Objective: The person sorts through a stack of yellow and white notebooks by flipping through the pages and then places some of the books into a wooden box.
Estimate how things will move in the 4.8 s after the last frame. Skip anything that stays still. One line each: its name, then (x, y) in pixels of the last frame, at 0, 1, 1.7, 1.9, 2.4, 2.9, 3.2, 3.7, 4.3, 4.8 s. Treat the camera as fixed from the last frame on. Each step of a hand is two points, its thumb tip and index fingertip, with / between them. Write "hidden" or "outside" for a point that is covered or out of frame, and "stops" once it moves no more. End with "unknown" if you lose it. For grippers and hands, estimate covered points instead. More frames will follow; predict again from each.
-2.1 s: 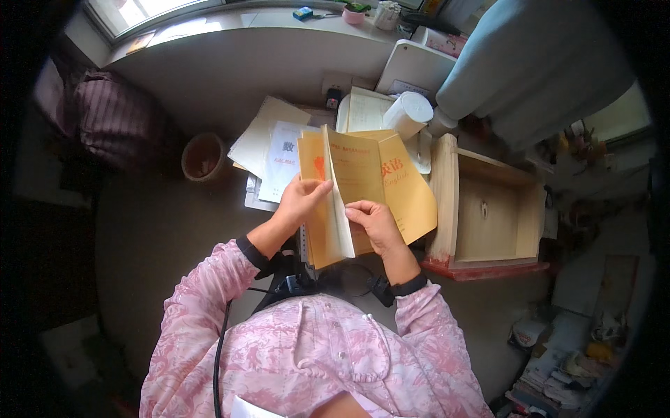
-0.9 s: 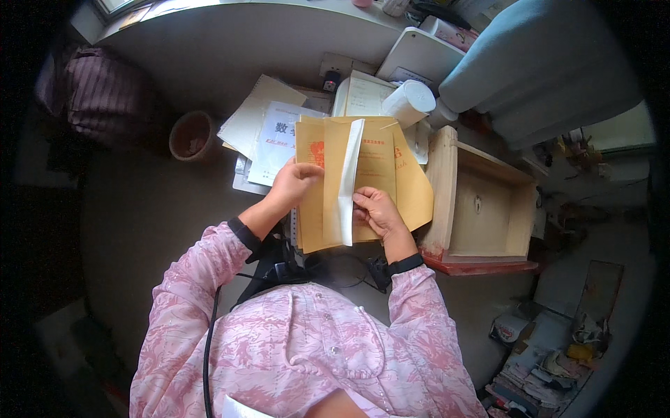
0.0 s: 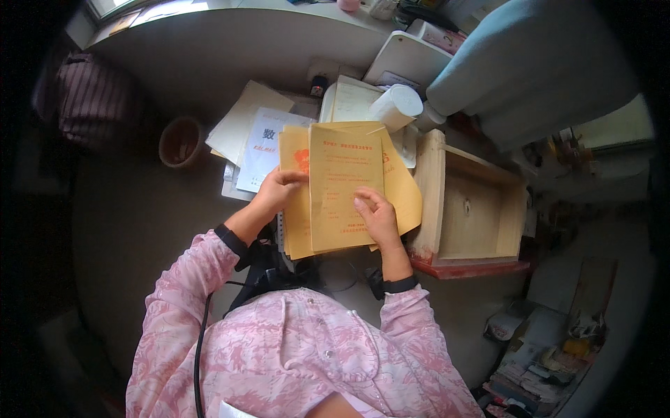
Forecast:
stack of yellow notebooks: (303, 192) (311, 189) (282, 179) (277, 182) (270, 165) (299, 186) (295, 196) (297, 198) (303, 201) (302, 201)
yellow English notebook: (348, 186) (358, 155) (275, 177) (272, 180) (265, 163) (293, 186) (285, 192) (294, 195) (300, 204) (299, 202)
yellow English notebook: (400, 186) (400, 186) (364, 182) (360, 177) (352, 181) (370, 164) (339, 190) (349, 191) stops
left hand: (302, 185)/(307, 182) (277, 159)/(297, 164) (251, 165)/(248, 146) (247, 169)/(248, 156) (235, 158)/(242, 145) (270, 174)/(270, 159) (297, 178)/(295, 163) (309, 186)/(308, 173) (309, 189)/(309, 177) (301, 187)/(305, 176)
right hand: (357, 202)/(361, 196) (339, 211)/(351, 202) (384, 238)/(385, 228) (372, 230)/(372, 225) (374, 219)/(391, 211) (388, 215)/(391, 206) (320, 231)/(326, 220) (321, 214)/(338, 197) (369, 204)/(363, 204) (368, 215)/(393, 197)

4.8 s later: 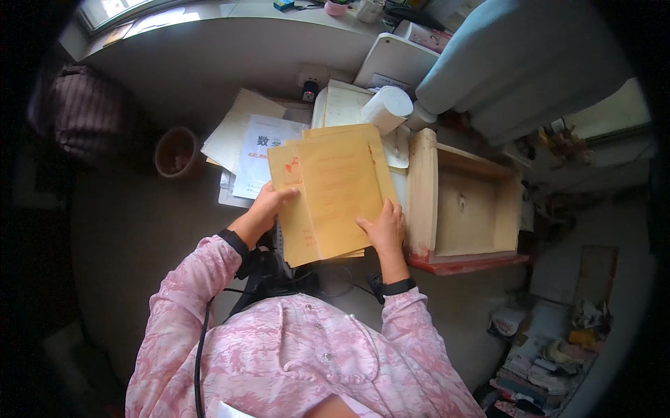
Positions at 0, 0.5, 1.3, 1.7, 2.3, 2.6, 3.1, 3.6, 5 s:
stack of yellow notebooks: (298, 205) (320, 202) (319, 204) (263, 167) (249, 178) (247, 179) (255, 185) (257, 186) (264, 183)
yellow English notebook: (295, 206) (317, 202) hidden hidden hidden hidden hidden hidden hidden
yellow English notebook: (343, 195) (423, 152) (319, 200) (260, 165) (246, 176) (244, 177) (252, 183) (257, 182) (261, 181)
yellow English notebook: (379, 172) (379, 172) (379, 172) (358, 185) (351, 186) (348, 181) (351, 181) (395, 170) (398, 180)
left hand: (296, 191)/(300, 180) (279, 172)/(296, 176) (291, 188)/(294, 179) (225, 164)/(232, 154) (214, 175)/(220, 163) (213, 176)/(219, 165) (221, 179)/(228, 169) (229, 177)/(234, 167) (228, 177)/(238, 166)
right hand: (364, 216)/(388, 198) (402, 218)/(407, 195) (359, 220)/(366, 207) (374, 226)/(395, 208) (367, 240)/(373, 216) (369, 231)/(371, 218) (382, 222)/(386, 216) (326, 238)/(319, 227) (415, 205)/(409, 205)

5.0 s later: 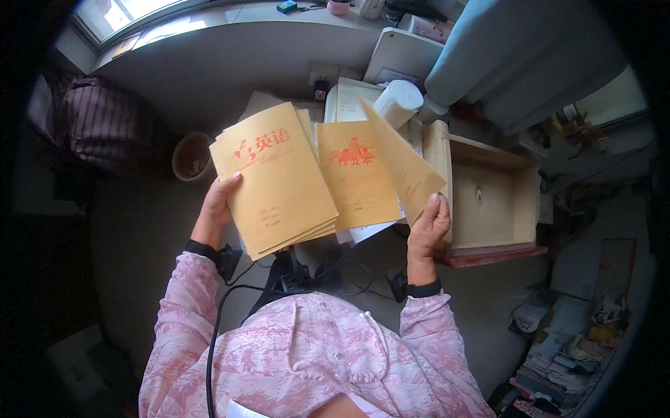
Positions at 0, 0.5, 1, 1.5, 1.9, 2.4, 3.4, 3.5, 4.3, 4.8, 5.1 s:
stack of yellow notebooks: (277, 181) (309, 196) (270, 193) (267, 192) (296, 189) (292, 193) (298, 193) (300, 192) (331, 167) (353, 183) (373, 167)
yellow English notebook: (406, 167) (316, 181) (269, 190) (268, 190) (296, 188) (292, 192) (296, 192) (298, 191) (327, 169) (351, 184) (371, 131)
yellow homework notebook with red picture: (358, 175) (358, 175) (359, 175) (355, 174) (362, 172) (372, 169) (366, 175) (367, 176) (458, 166) (409, 168) (347, 178)
left hand: (242, 176)/(251, 166) (264, 171)/(282, 175) (244, 184)/(250, 174) (236, 187)/(245, 175) (269, 181)/(272, 171) (274, 182)/(277, 172) (272, 185)/(277, 174) (272, 186)/(277, 175) (292, 161)/(302, 149) (337, 165)/(338, 153) (338, 179)/(345, 178)
right hand: (430, 197)/(423, 197) (302, 239)/(303, 234) (370, 227)/(372, 206) (371, 213)/(393, 194) (382, 206)/(388, 199) (337, 223)/(336, 219) (392, 198)/(393, 198) (393, 195)/(395, 197) (466, 217)/(468, 214) (438, 218)/(442, 209) (348, 235)/(356, 218)

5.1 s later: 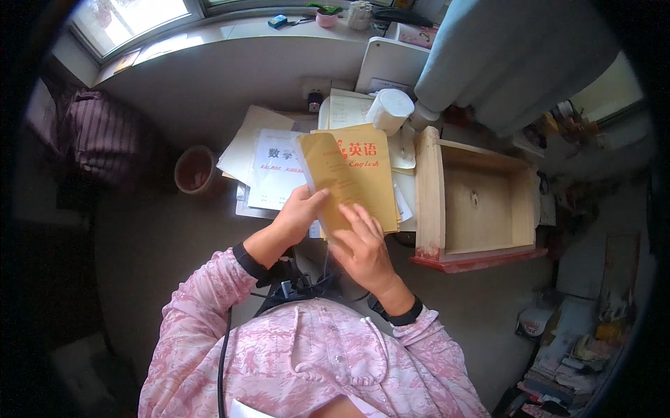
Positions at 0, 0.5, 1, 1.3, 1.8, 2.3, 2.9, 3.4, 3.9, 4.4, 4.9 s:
yellow homework notebook with red picture: (330, 188) (353, 204) (355, 204) (354, 205) (343, 205) (340, 200) (330, 214) (350, 202) (358, 202) stops
left hand: (329, 189)/(336, 187) (333, 176)/(344, 184) (317, 176)/(327, 181) (307, 180)/(320, 184) (300, 182)/(313, 185) (329, 180)/(314, 148) (347, 193)/(341, 193) (320, 175)/(330, 176) (331, 180)/(336, 180) (318, 181)/(325, 181) (330, 183)/(336, 174)
right hand: (339, 242)/(346, 225) (390, 210)/(365, 209) (404, 217)/(385, 211) (404, 216)/(384, 213) (405, 218)/(388, 215) (364, 233)/(366, 217) (342, 245)/(345, 226) (387, 218)/(373, 219) (391, 218)/(376, 218) (391, 217)/(375, 216) (390, 218)/(375, 211)

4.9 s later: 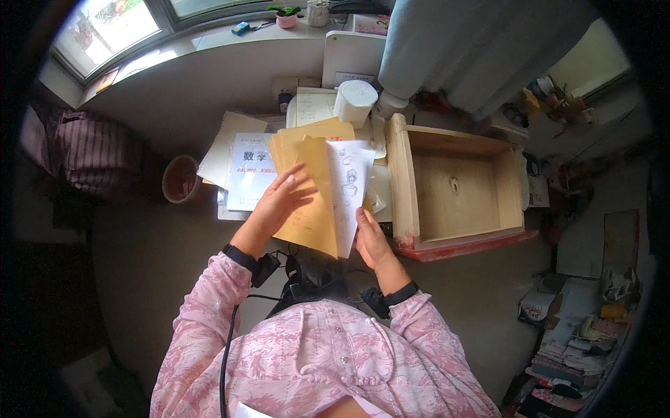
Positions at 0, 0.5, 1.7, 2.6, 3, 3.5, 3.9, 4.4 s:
yellow homework notebook with red picture: (325, 199) (317, 188) (461, 183) (451, 191) (454, 188) stops
white plastic-wrapped math notebook pack: (254, 171) (254, 171) (254, 171) (254, 171) (254, 171) (254, 171) (268, 176) (264, 174)
left hand: (294, 179)/(302, 170) (275, 214)/(277, 211) (285, 217)/(288, 215) (288, 228)/(290, 228) (290, 225)/(293, 224) (239, 217)/(240, 215) (243, 205)/(232, 201) (244, 196)/(250, 194)
right hand: (360, 209)/(346, 204) (333, 228)/(338, 215) (468, 176)/(467, 157) (453, 192)/(446, 167) (446, 199)/(436, 169) (479, 255)/(460, 215) (342, 287)/(337, 255) (315, 290)/(314, 270)

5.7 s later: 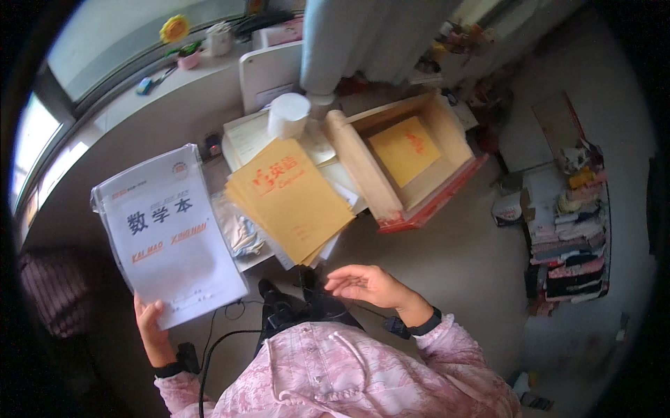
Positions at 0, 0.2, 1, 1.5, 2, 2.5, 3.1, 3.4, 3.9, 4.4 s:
white plastic-wrapped math notebook pack: (170, 236) (213, 225) (431, 169) (425, 151) (403, 151) (401, 154) (423, 147) (423, 147) (414, 147) (411, 147)
left hand: (158, 304)/(151, 272) (188, 298)/(184, 259) (437, 170)/(429, 153) (393, 116)/(392, 123) (381, 144)/(354, 128) (378, 193)/(385, 177) (467, 180)/(454, 161) (288, 221)/(281, 214) (253, 280)/(256, 272) (289, 259)/(288, 251)
right hand: (342, 293)/(329, 276) (373, 275)/(347, 247) (477, 149)/(456, 148) (468, 147)/(468, 143) (440, 155)/(436, 148) (435, 179)/(423, 169) (453, 166)/(443, 156) (446, 192)/(432, 182) (398, 181)/(392, 181) (393, 176)/(391, 176)

